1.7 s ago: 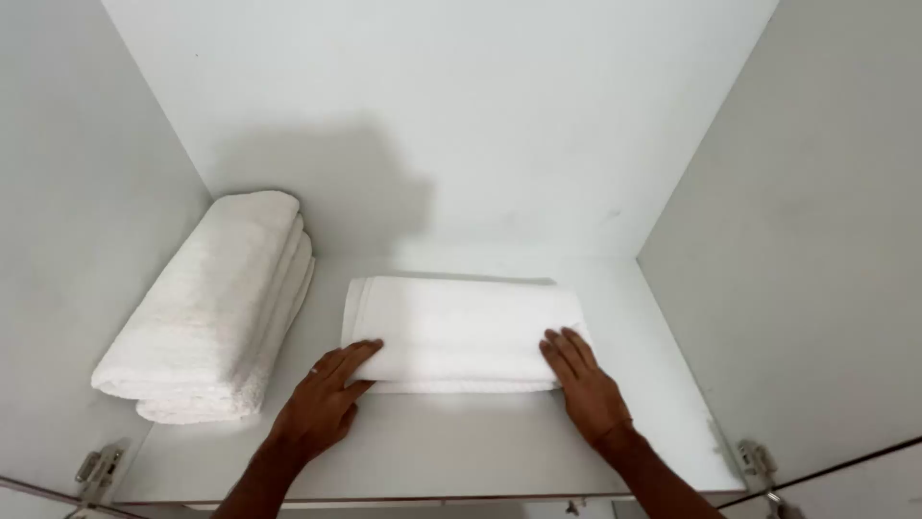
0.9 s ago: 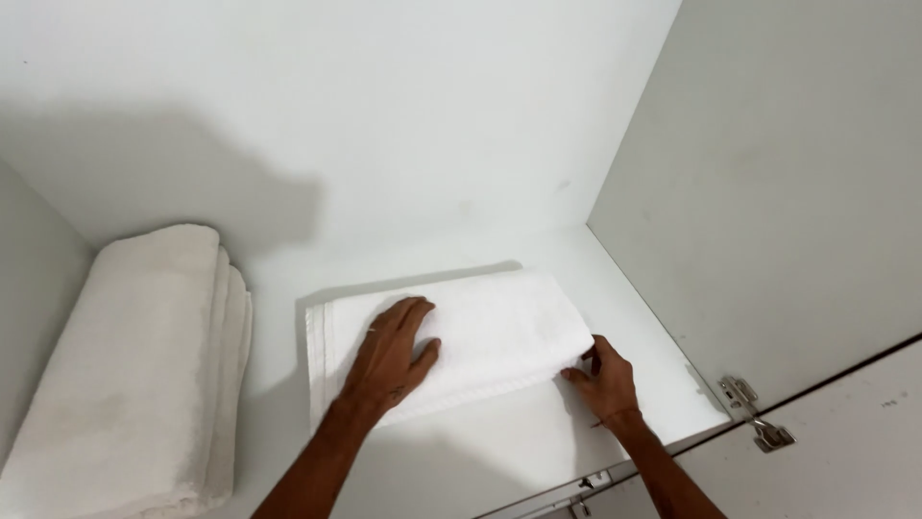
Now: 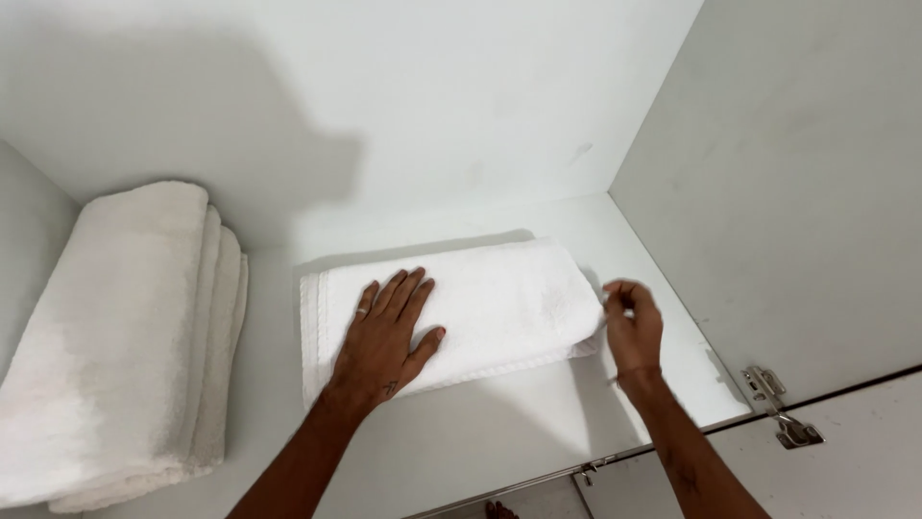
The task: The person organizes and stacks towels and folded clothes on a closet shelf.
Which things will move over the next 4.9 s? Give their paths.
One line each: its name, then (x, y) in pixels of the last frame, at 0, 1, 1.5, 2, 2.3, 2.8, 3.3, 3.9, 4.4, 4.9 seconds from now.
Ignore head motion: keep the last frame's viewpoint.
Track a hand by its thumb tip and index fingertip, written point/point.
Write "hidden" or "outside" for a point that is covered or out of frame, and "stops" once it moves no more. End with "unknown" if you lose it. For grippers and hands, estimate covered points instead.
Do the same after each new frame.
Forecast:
smooth white folded towel with banded hem: (452, 317) (486, 331) (438, 328) (338, 349) (312, 328) stops
fluffy cream folded towel: (219, 375) (219, 375) (219, 375) (219, 375) (219, 375) (183, 436) (187, 433) (149, 340) (138, 319) (165, 260)
thick white folded towel: (112, 334) (112, 334) (112, 334) (112, 334) (112, 334) (72, 322) (41, 330) (294, 245) (482, 280) (467, 295)
left hand: (440, 332)/(424, 283) (440, 326)/(401, 281) (402, 381)/(333, 349) (240, 452)/(229, 438) (118, 503)/(138, 490) (86, 461)/(67, 494) (118, 473)/(94, 506) (94, 476)/(95, 466) (10, 445)/(69, 405) (16, 369)/(71, 324)
right hand: (598, 305)/(600, 291) (576, 379)/(585, 349) (464, 321)/(507, 293) (363, 316)/(405, 275) (202, 343)/(230, 302) (58, 343)/(186, 338) (16, 354)/(115, 348) (349, 265)/(369, 246) (523, 288)/(523, 286) (473, 295)/(515, 266)

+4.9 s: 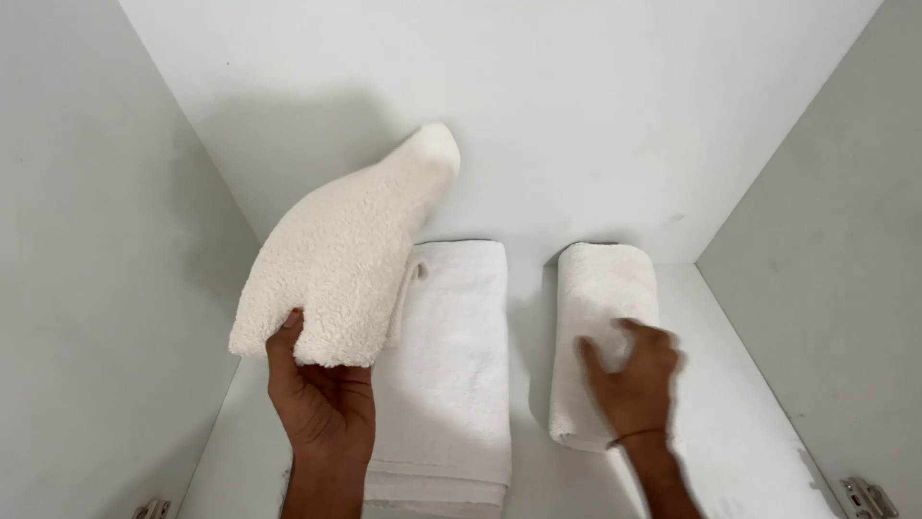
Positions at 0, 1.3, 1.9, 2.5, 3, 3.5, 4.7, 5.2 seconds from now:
smooth white folded towel with banded hem: (447, 372) (447, 372) (447, 372) (447, 372) (415, 467) (408, 471) (271, 468) (287, 451)
fluffy cream folded towel: (343, 259) (438, 308) (441, 314) (454, 327) (442, 333) (436, 337) (288, 328) (286, 318)
left hand: (288, 314)/(299, 292) (430, 347)/(358, 309) (504, 342)/(471, 263) (471, 331)/(445, 267) (409, 322)/(387, 298) (398, 332)/(378, 311) (282, 350)/(235, 330) (287, 344)/(240, 324)
right hand: (582, 345)/(624, 328) (482, 271)/(483, 268) (501, 274)/(482, 268) (500, 283)/(502, 286) (497, 299)/(503, 301) (463, 326)/(483, 326) (326, 316)/(369, 311) (322, 339)/(355, 324)

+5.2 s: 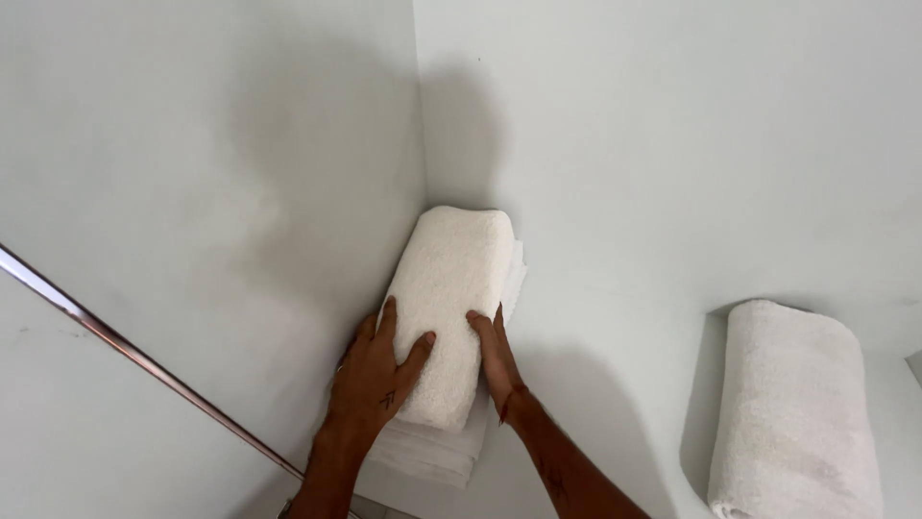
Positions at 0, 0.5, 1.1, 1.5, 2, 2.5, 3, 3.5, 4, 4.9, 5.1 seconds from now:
smooth white folded towel with banded hem: (429, 450) (381, 455) stops
thick white folded towel: (792, 415) (792, 415) (792, 415) (792, 415) (761, 426) (633, 361) (373, 257) (358, 268) (362, 288) (390, 263) (384, 267)
left hand: (429, 332)/(384, 299) (503, 357)/(481, 287) (575, 358)/(551, 289) (728, 421)/(667, 388) (725, 407)/(680, 397) (588, 366)/(564, 323) (282, 326)/(322, 286) (337, 329)/(290, 314) (353, 353)/(284, 372) (413, 369)/(418, 270) (417, 379)/(427, 286)
right hand: (460, 333)/(484, 321) (500, 347)/(508, 333) (709, 368)/(703, 356) (832, 428)/(863, 427) (753, 413)/(739, 439) (692, 307)/(636, 295) (447, 200)/(423, 193) (416, 216)/(412, 205) (412, 247)/(436, 231) (426, 210)/(455, 165) (437, 209)/(467, 171)

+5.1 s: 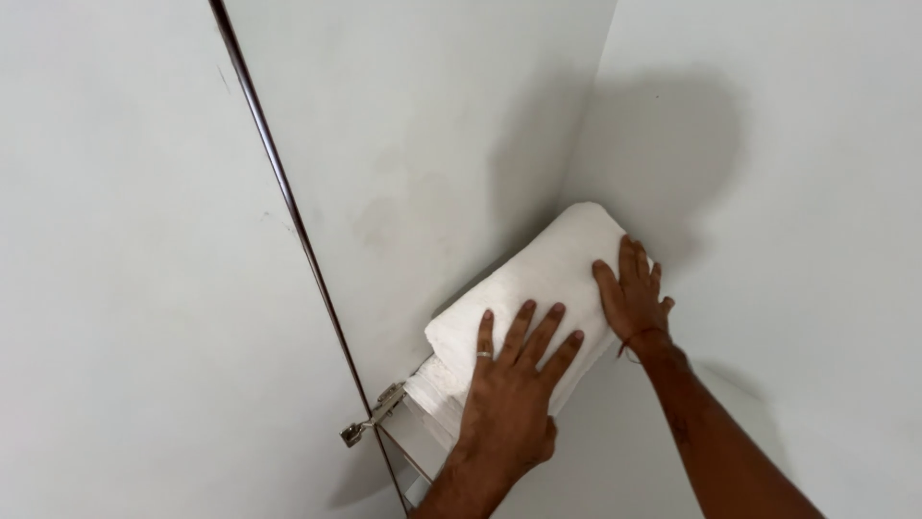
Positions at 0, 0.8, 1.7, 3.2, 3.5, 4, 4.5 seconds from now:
left hand: (535, 418)/(575, 330) (615, 395)/(581, 290) (519, 444)/(446, 363) outside outside outside outside
right hand: (591, 262)/(628, 235) (564, 246)/(594, 206) (630, 355)/(633, 349) outside outside outside unknown

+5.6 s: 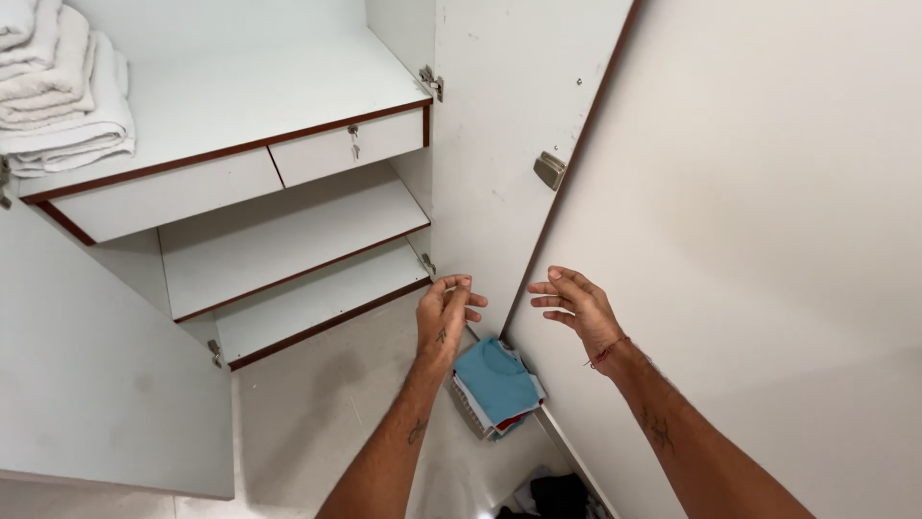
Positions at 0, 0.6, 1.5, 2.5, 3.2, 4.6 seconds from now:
folded blue T-shirt: (496, 379) (496, 379) (496, 379) (496, 379) (492, 393) (471, 330)
left hand: (466, 280)/(471, 282) (487, 281)/(488, 281) (510, 285)/(498, 282) (498, 361)/(494, 352) (487, 388)/(481, 393) (395, 300)/(416, 285)
right hand: (552, 271)/(548, 273) (572, 287)/(569, 292) (562, 303)/(559, 316) (547, 371)/(543, 376) (505, 401)/(503, 409) (500, 282)/(494, 294)

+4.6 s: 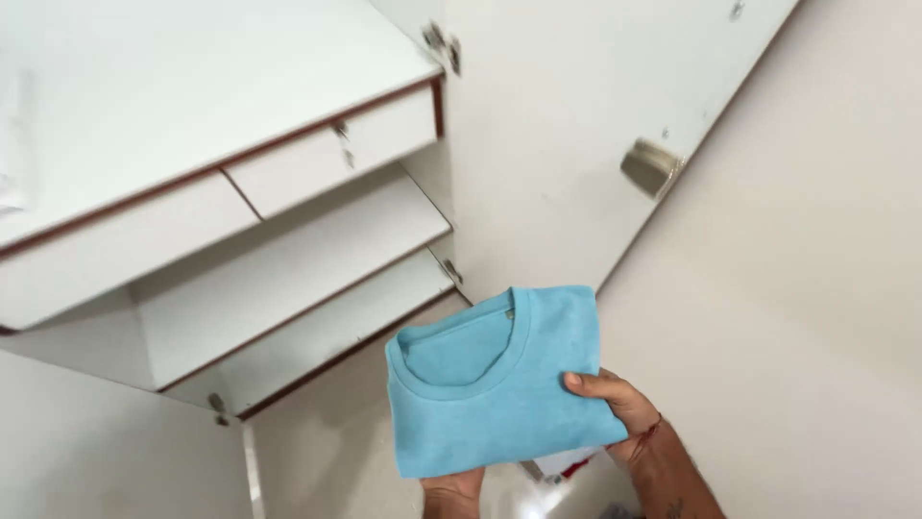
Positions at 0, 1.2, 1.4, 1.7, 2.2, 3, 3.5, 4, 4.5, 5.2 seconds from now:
folded blue T-shirt: (501, 386) (253, 150) (224, 122) (199, 120) (164, 98) (192, 58) (171, 33) (137, 10) (120, 3) (136, 18)
left hand: (391, 402)/(422, 365) outside/(112, 143) (42, 130)/(105, 133) (74, 121)/(118, 132) (86, 85)/(104, 99) (98, 29)/(110, 46) (109, 40)/(104, 52) (146, 33)/(121, 19) (130, 51)/(105, 21) (127, 25)/(109, 27)
right hand: (569, 370)/(547, 368) (406, 99)/(348, 86) (336, 36)/(295, 53) (260, 49)/(259, 77) (202, 70)/(222, 71) (225, 8)/(232, 17) (170, 56)/(173, 26) (165, 57)/(139, 15) (145, 50)/(129, 13) (147, 54)/(141, 17)

